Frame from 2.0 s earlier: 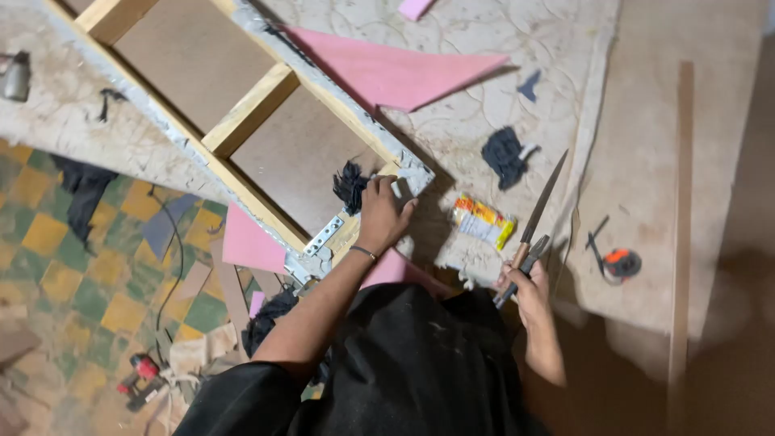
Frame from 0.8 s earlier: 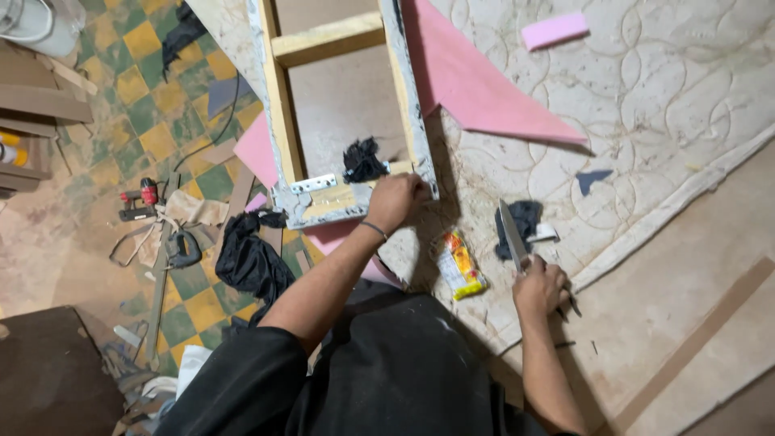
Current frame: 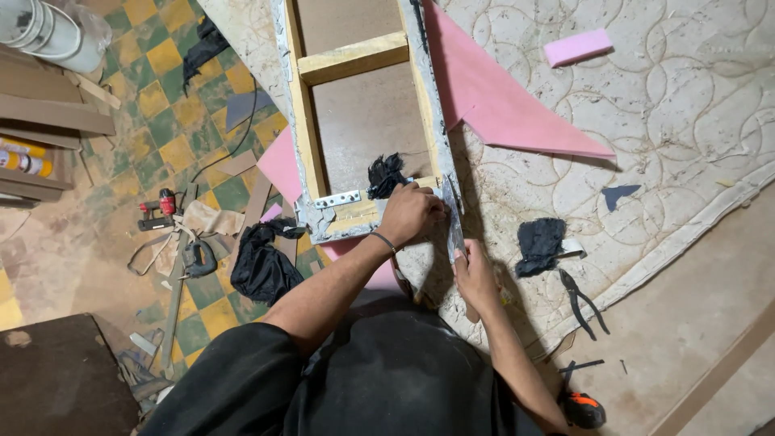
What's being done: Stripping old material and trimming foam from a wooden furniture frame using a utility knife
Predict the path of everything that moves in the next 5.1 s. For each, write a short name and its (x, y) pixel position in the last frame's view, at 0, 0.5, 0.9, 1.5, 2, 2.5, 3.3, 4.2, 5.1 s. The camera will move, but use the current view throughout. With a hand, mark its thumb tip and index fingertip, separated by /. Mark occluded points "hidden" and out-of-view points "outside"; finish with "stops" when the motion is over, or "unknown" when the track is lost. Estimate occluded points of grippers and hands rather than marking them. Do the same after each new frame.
knife with wooden handle: (459, 248) (443, 247) (432, 247) (409, 253) (396, 251) (403, 251) (412, 236) (398, 245) (522, 266)
light grey fabric strip: (426, 208) (429, 211) (429, 213) (429, 203) (424, 202) (402, 189) (384, 216) (369, 204) (318, 121)
left hand: (437, 215)/(436, 209) (433, 213)/(432, 213) (426, 213)/(428, 211) (424, 203)/(421, 202) (419, 204)/(417, 200) (389, 183)/(388, 178) (383, 227)/(381, 224) (368, 202)/(368, 200) (312, 115)/(305, 115)
right hand: (460, 252)/(456, 249) (442, 250)/(441, 248) (431, 248)/(427, 245) (410, 258)/(407, 260) (397, 245)/(397, 246) (405, 264)/(406, 254) (420, 267)/(418, 237) (410, 266)/(409, 265) (505, 270)/(518, 269)

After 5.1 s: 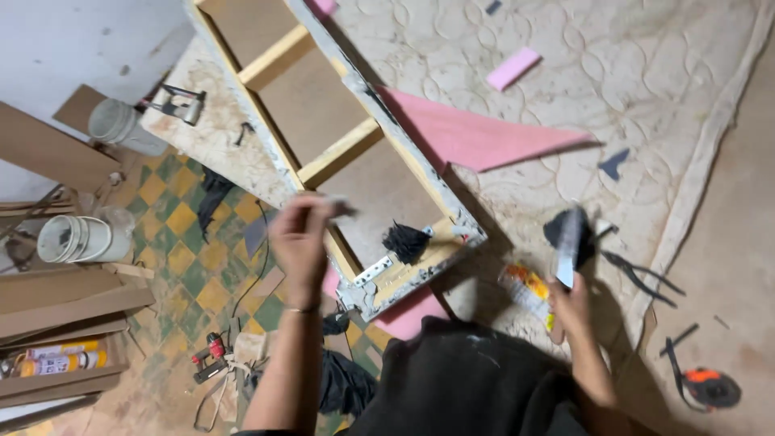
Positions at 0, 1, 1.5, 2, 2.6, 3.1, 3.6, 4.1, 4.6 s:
knife with wooden handle: (566, 269) (515, 240) stops
light grey fabric strip: (339, 207) (489, 191) stops
left hand: (338, 199)/(332, 202) (421, 326)/(396, 297) (381, 290)/(372, 265) (371, 222)/(360, 198) (416, 203)/(413, 199) (404, 224)/(412, 200) (409, 207)/(415, 189) (421, 206)/(424, 188) (422, 218)/(412, 195)
right hand: (551, 279)/(563, 273) (522, 273)/(528, 261) (446, 265)/(453, 254) (375, 263)/(394, 240) (365, 272)/(408, 239) (372, 276)/(380, 250) (298, 303)/(320, 284) (357, 284)/(378, 268) (385, 259)/(424, 238)

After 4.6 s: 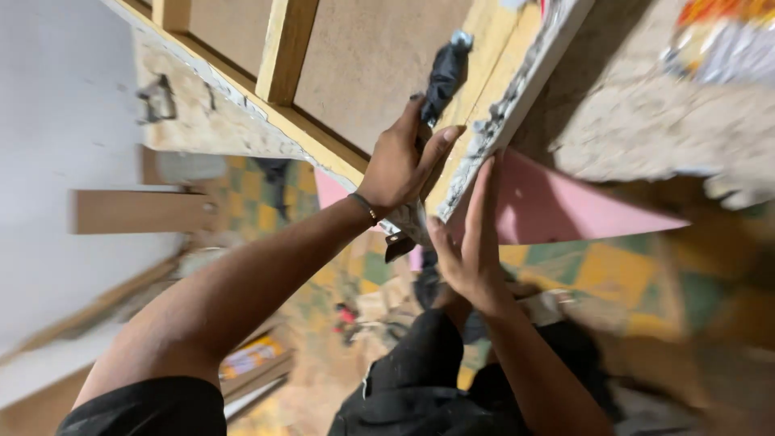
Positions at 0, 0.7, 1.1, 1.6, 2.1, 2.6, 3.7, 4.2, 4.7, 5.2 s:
knife with wooden handle: (616, 51) (616, 51) (616, 51) outside outside stops
black pliers: outside outside outside outside outside hidden (493, 112) (494, 99) (457, 420) (357, 317)
left hand: (452, 132)/(430, 103) (442, 190)/(434, 160) (468, 188)/(444, 152) (512, 209)/(464, 174) (497, 198)/(488, 196) (638, 130)/(602, 73) (682, 301)/(634, 266) (613, 313)/(587, 291) (590, 206)/(574, 190) (524, 226)/(488, 207)
right hand: (426, 220)/(479, 159) (523, 151)/(531, 161) (719, 43)/(674, 38) outside outside outside outside outside (773, 169)/(691, 146) (608, 161)/(561, 118)

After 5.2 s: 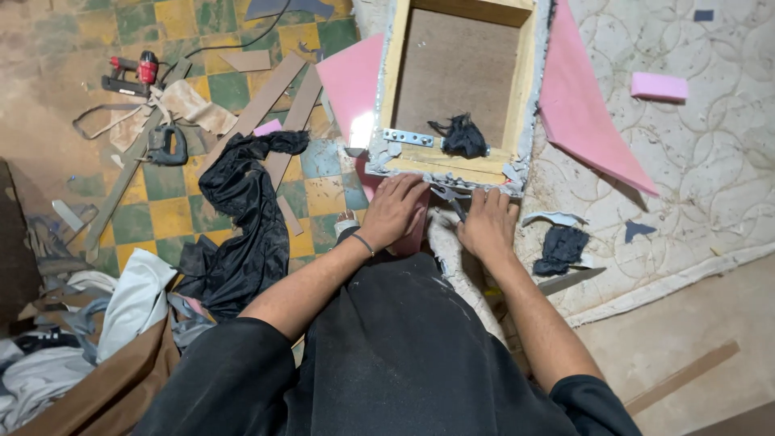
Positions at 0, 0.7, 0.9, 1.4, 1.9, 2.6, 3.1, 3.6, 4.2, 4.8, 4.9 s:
black pliers: (457, 201) (434, 230) (441, 207) (434, 193) (418, 210) (422, 181) (429, 181) (424, 191) (439, 172) (430, 155) (344, 183)
left hand: (423, 207)/(428, 184) (418, 202)/(427, 171) (409, 201)/(416, 171) (397, 204)/(401, 177) (384, 192)/(379, 177) (387, 167)/(378, 173) (381, 173)/(376, 174) (379, 172)/(374, 171) (374, 172)/(371, 165) (373, 176)/(372, 165) (371, 173)/(374, 157)
right hand: (461, 226)/(478, 196) (434, 239)/(436, 217) (446, 234)/(453, 204) (436, 211)/(453, 190) (439, 221)/(439, 191) (424, 201)/(442, 190) (439, 189)/(452, 172) (414, 201)/(419, 201) (444, 185)/(460, 164) (397, 166)/(399, 163) (366, 195)/(370, 166)

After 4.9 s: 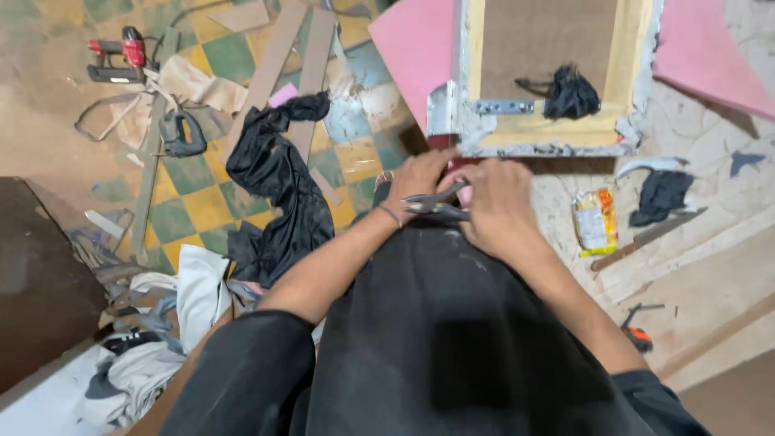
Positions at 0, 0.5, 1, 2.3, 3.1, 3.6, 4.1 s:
black pliers: (438, 205) (516, 198) (507, 194) (507, 195) (493, 174) (482, 181) (476, 179)
left hand: (457, 179)/(457, 157) (460, 171)/(464, 164) (461, 163)/(459, 166) (460, 173)/(459, 170) (426, 190)/(414, 186) (429, 182)/(422, 171) (439, 170)/(441, 147)
right hand: (466, 215)/(469, 181) (498, 217)/(501, 201) (491, 218)/(497, 199) (496, 220)/(502, 203) (504, 184)/(516, 163) (498, 193)/(505, 187) (495, 180)/(501, 173)

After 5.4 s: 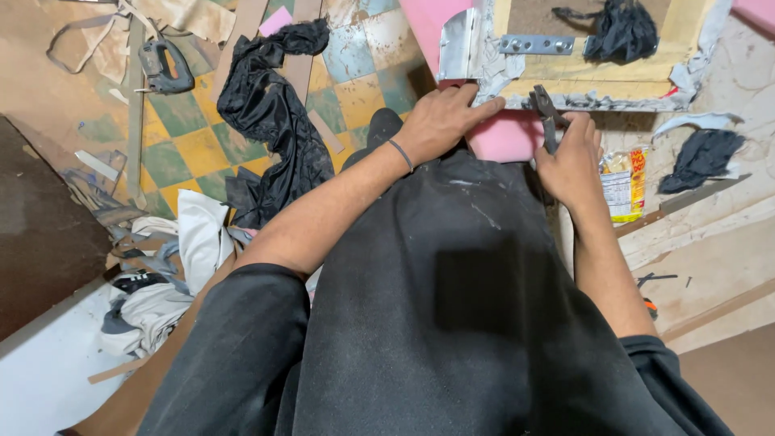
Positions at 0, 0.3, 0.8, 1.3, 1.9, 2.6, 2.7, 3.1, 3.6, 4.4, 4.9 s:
black pliers: (547, 119) (538, 117) (544, 110) (529, 126) (526, 136) (523, 152) (519, 154) (520, 165) (533, 176) (542, 184) (533, 185)
left hand: (478, 109)/(500, 98) (477, 112)/(501, 99) (481, 110)/(492, 99) (483, 109)/(480, 108) (490, 107)/(480, 106) (499, 105)/(493, 102) (511, 103)/(506, 99) (536, 94)/(523, 92) (528, 91)/(511, 89) (497, 94)/(490, 93) (503, 98)/(509, 86)
right hand: (541, 153)/(563, 122) (530, 150)/(552, 123) (534, 144)/(548, 128) (529, 156)/(543, 136) (528, 167)/(539, 146) (525, 183)/(531, 163) (522, 183)/(526, 165) (523, 191)/(525, 176) (530, 201)/(534, 186) (544, 209)/(542, 183) (543, 205)/(543, 192)

